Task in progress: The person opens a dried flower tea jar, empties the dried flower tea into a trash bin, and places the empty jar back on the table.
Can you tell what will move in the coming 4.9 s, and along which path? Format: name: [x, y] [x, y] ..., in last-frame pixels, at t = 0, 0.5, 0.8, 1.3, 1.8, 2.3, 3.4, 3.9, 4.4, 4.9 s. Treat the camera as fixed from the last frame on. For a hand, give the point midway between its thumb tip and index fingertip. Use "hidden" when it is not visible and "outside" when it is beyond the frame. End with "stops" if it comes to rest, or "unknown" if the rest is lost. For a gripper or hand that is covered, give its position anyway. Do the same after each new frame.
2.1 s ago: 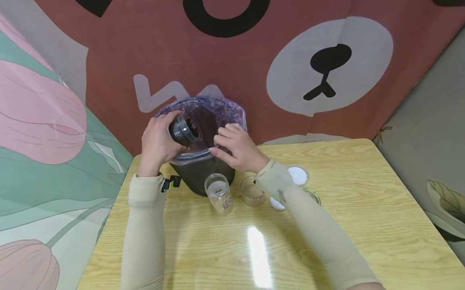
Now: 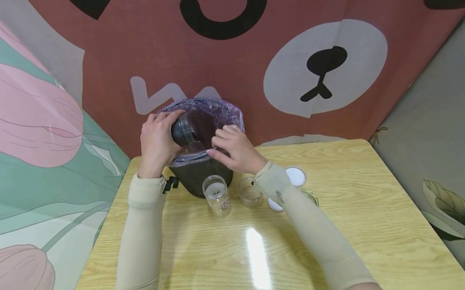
left hand: [188, 130] [187, 127] [185, 126] [186, 125] [189, 126] [191, 126] [189, 121] stops

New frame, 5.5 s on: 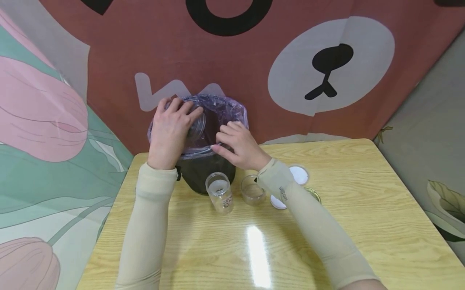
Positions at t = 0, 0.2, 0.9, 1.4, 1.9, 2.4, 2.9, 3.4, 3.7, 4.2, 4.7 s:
left hand: [194, 115] [194, 114] [197, 113] [196, 113] [196, 112] [191, 109] [181, 108] [182, 109] [184, 111] stops

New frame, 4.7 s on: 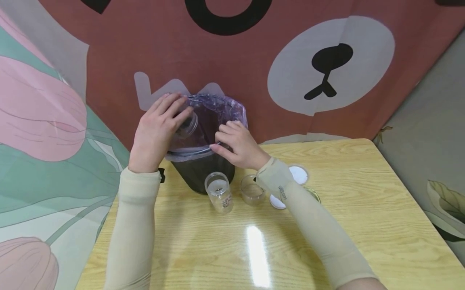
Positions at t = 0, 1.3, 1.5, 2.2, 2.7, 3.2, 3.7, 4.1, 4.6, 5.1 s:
large clear plastic tea jar: [179, 118] [178, 118] [178, 119] [180, 121] [180, 126] [183, 125] [186, 124] [188, 118] [190, 114] [228, 127]
left hand: [185, 112] [189, 117] [189, 117] [182, 115] [179, 126] [184, 124] [188, 122] [187, 120] [188, 116] [226, 129]
right hand: [217, 146] [217, 146] [217, 146] [218, 146] [218, 146] [217, 146] [217, 146] [214, 145] [229, 120] [243, 119]

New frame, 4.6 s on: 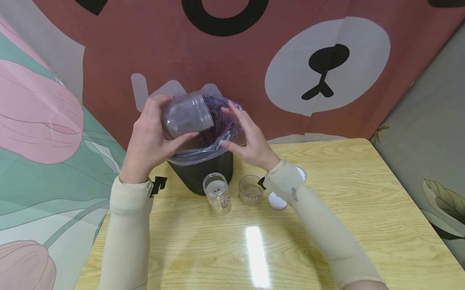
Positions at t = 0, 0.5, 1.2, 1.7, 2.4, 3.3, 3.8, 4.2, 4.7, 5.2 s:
large clear plastic tea jar: [187, 115] [226, 128] [255, 143] [262, 165] [257, 196] [258, 208] stops
left hand: [185, 117] [224, 130] [249, 146] [258, 168] [255, 199] [257, 207] [256, 208] [254, 207] [253, 205] [254, 203]
right hand: [227, 121] [241, 120] [259, 140] [266, 161] [258, 198] [255, 209] [254, 209] [253, 208] stops

